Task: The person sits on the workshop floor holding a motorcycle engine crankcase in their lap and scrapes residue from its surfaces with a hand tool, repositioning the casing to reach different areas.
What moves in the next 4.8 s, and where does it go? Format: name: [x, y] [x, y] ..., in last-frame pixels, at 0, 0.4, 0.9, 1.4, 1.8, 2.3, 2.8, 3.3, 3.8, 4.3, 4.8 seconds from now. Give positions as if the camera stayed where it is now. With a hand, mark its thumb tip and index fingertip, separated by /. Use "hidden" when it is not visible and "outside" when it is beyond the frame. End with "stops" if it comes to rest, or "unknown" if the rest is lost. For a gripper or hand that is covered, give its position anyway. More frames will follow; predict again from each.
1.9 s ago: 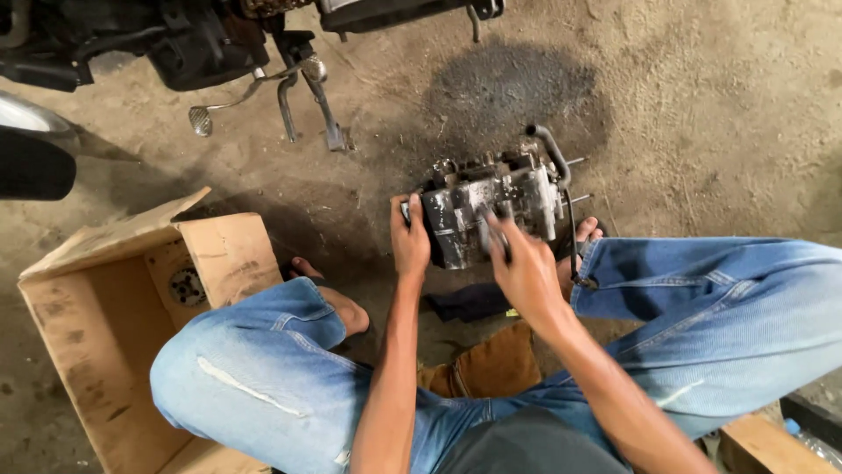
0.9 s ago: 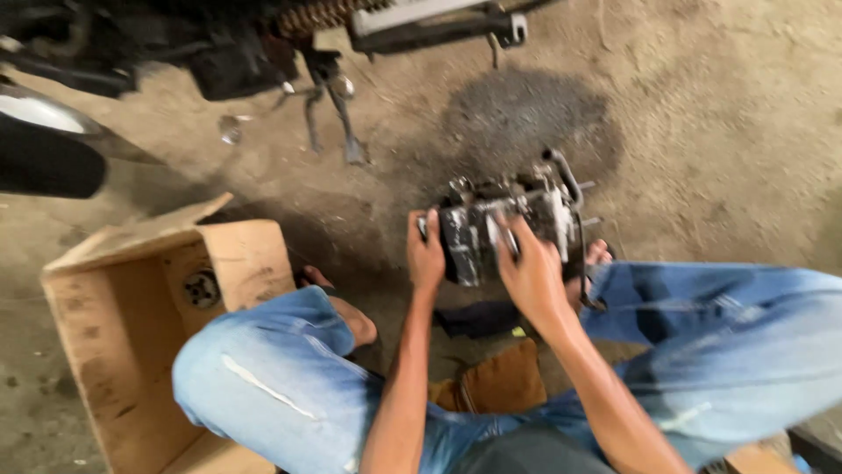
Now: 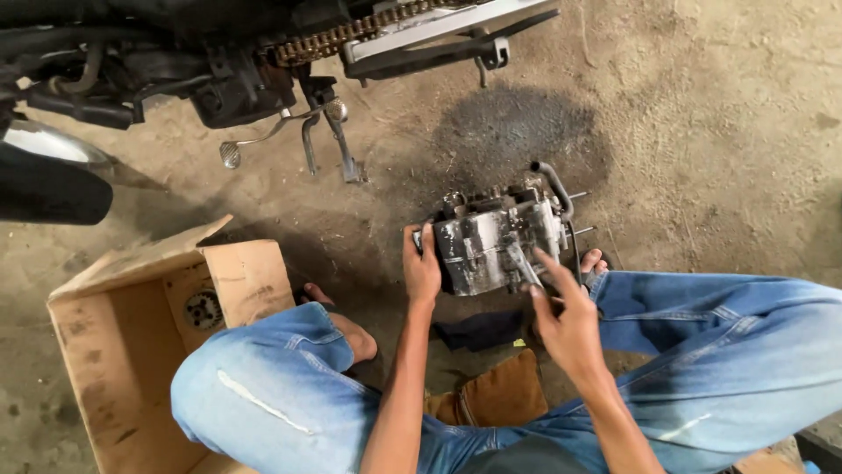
small metal scraping tool: [525, 267] [517, 264] [522, 264] [526, 277] [510, 242] [505, 275] [516, 270] [519, 248] [514, 264] [518, 270] [530, 333]
right hand: [531, 288]/[532, 254] [514, 274]/[515, 253] [517, 261]/[523, 238] [522, 277]/[527, 257] [514, 266]/[518, 242] [515, 265]/[524, 243] [520, 275]/[524, 263] [513, 262]/[525, 240] [518, 289]/[523, 270] [521, 280]/[527, 261] [539, 328]/[550, 303]

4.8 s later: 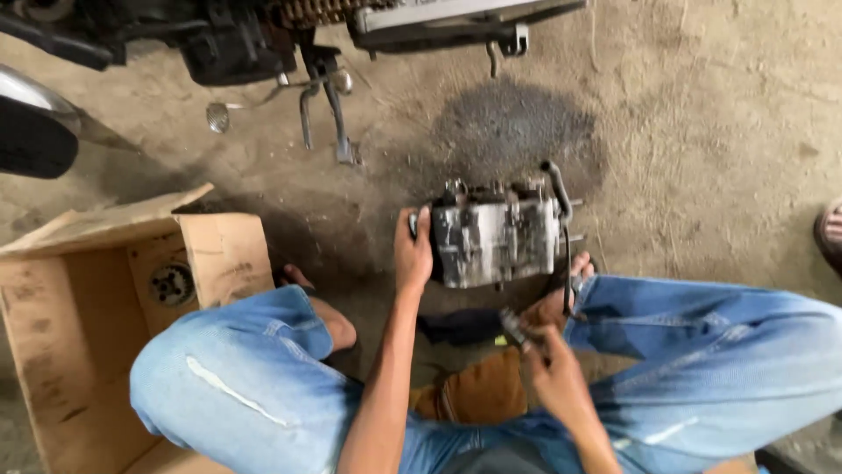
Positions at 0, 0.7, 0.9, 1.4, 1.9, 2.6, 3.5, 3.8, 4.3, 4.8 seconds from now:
small metal scraping tool: [521, 334] [542, 310] [542, 276] [509, 244] [512, 268] [506, 255] [509, 279] [508, 268] [506, 255] [501, 240]
right hand: [531, 330]/[542, 305] [555, 326]/[550, 309] [548, 291]/[550, 260] [507, 256]/[510, 232] [507, 258]/[509, 228] [518, 245]/[517, 224] [504, 278]/[505, 259] [505, 270]/[508, 250] [503, 256]/[506, 234] [498, 252]/[500, 228]

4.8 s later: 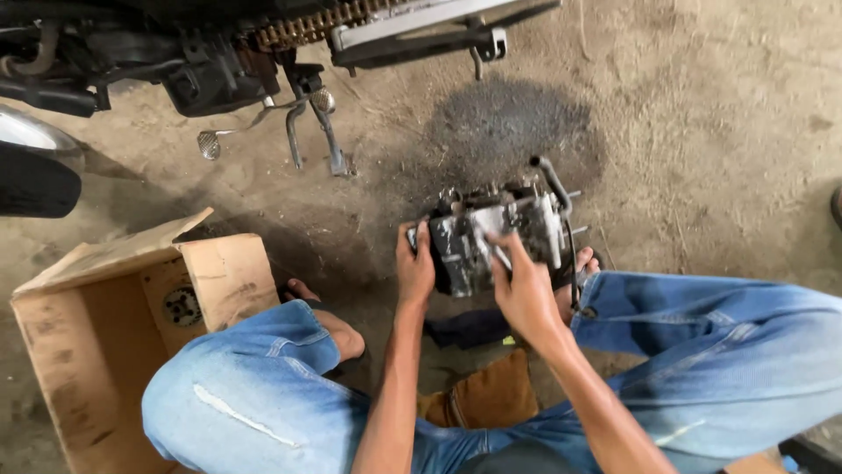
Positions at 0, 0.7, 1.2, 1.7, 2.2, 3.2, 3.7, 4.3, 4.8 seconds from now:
motorcycle engine crankcase: [495, 242] [496, 242] [494, 239] [496, 237] [494, 239] [494, 230] stops
small metal scraping tool: [497, 252] [503, 254] [501, 234] [503, 240] [501, 247] [512, 271] stops
left hand: [421, 226]/[425, 229] [422, 222]/[424, 225] [421, 222]/[423, 226] [422, 220]/[426, 226] [421, 220]/[424, 223] [418, 216]/[416, 215] [420, 210]/[423, 214] [417, 207]/[403, 207] [416, 211]/[414, 210]
right hand: [494, 264]/[495, 240] [498, 255]/[504, 235] [497, 250]/[505, 228] [498, 251]/[503, 230] [496, 259]/[509, 228] [508, 287]/[512, 262] [502, 281]/[505, 257] [510, 282]/[514, 255] [505, 289]/[506, 263]

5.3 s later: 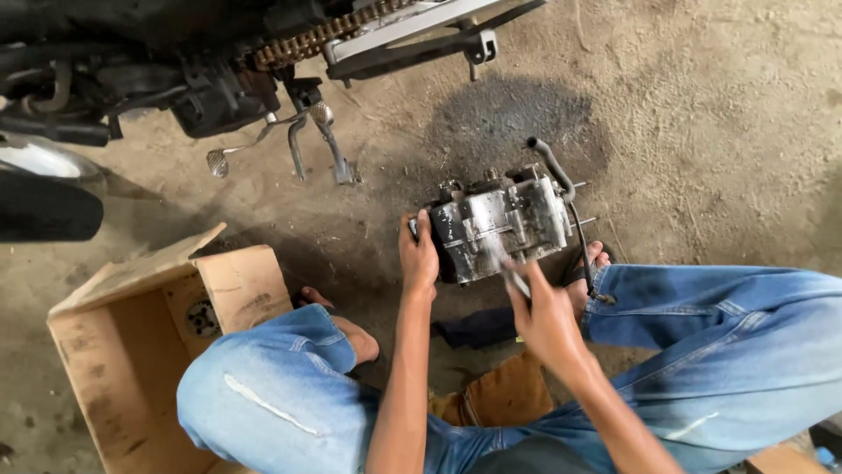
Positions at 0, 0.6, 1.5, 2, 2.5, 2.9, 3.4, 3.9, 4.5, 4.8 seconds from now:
small metal scraping tool: [510, 274] [513, 264] [519, 261] [514, 260] [533, 277] [515, 254] [512, 271] [504, 238] [513, 242] [515, 266]
left hand: [421, 212]/[406, 214] [418, 214]/[405, 215] [415, 213]/[409, 213] [417, 213]/[416, 213] [420, 214]/[409, 215] [418, 217]/[420, 220] stops
right hand: [513, 294]/[512, 270] [512, 280]/[515, 257] [517, 275]/[519, 251] [531, 281]/[527, 260] [536, 289]/[536, 262] [523, 269]/[523, 247] [519, 272]/[520, 255] [502, 247]/[503, 223] [511, 260]/[512, 238] [519, 279]/[517, 255]

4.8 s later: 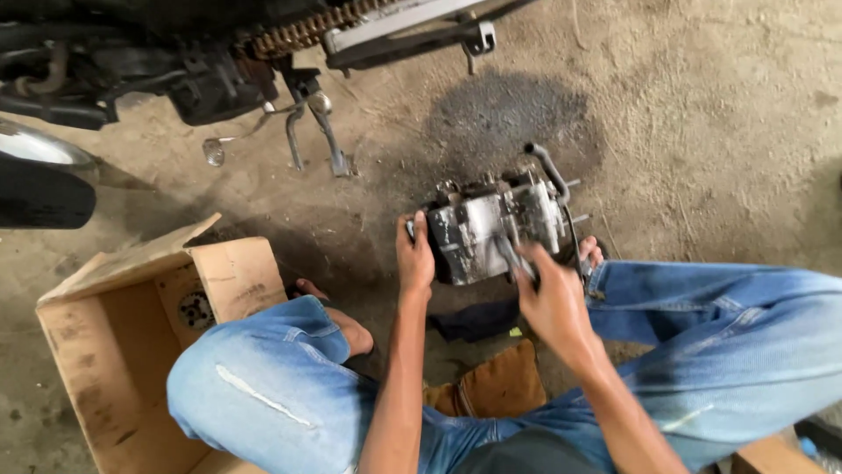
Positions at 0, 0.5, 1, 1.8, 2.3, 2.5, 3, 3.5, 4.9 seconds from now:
motorcycle engine crankcase: [493, 229] [492, 228] [494, 229] [493, 228] [493, 228] [494, 227] [493, 228] [492, 226] [486, 213]
small metal scraping tool: [513, 258] [505, 249] [517, 242] [517, 266] [522, 283] [511, 253] [524, 292] [521, 276] [555, 219]
left hand: [418, 214]/[418, 216] [416, 213]/[421, 218] [417, 217]/[425, 223] [418, 215]/[423, 222] [416, 213]/[420, 215] [419, 211]/[424, 218] [417, 211]/[424, 215] [415, 213]/[421, 216] [426, 221]/[403, 201]
right hand: [517, 271]/[515, 247] [515, 258]/[514, 241] [522, 248]/[524, 242] [523, 273]/[515, 264] [536, 302]/[534, 287] [518, 271]/[517, 245] [534, 296]/[532, 272] [521, 292]/[523, 275] [531, 219]/[574, 203]

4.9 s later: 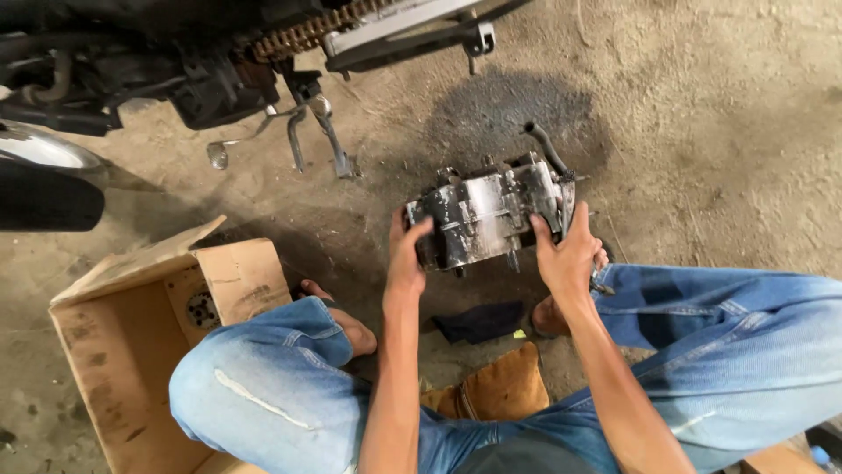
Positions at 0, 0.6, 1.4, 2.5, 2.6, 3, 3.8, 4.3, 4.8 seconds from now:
small metal scraping tool: [558, 221] [557, 222] [517, 270] [516, 270] [520, 262] [558, 261] [523, 268] [519, 275] [526, 271]
left hand: [430, 221]/[408, 201] [425, 233]/[430, 226] [422, 237]/[414, 229] [424, 233]/[422, 225] [425, 235]/[428, 224] [426, 232]/[435, 228] [426, 232]/[421, 224] stops
right hand: [533, 222]/[577, 206] [533, 225]/[562, 218] [519, 280]/[516, 255] [520, 278]/[514, 253] [520, 268]/[514, 246] [564, 276]/[558, 250] [530, 279]/[534, 262] [528, 290]/[529, 267] [528, 276]/[528, 255]

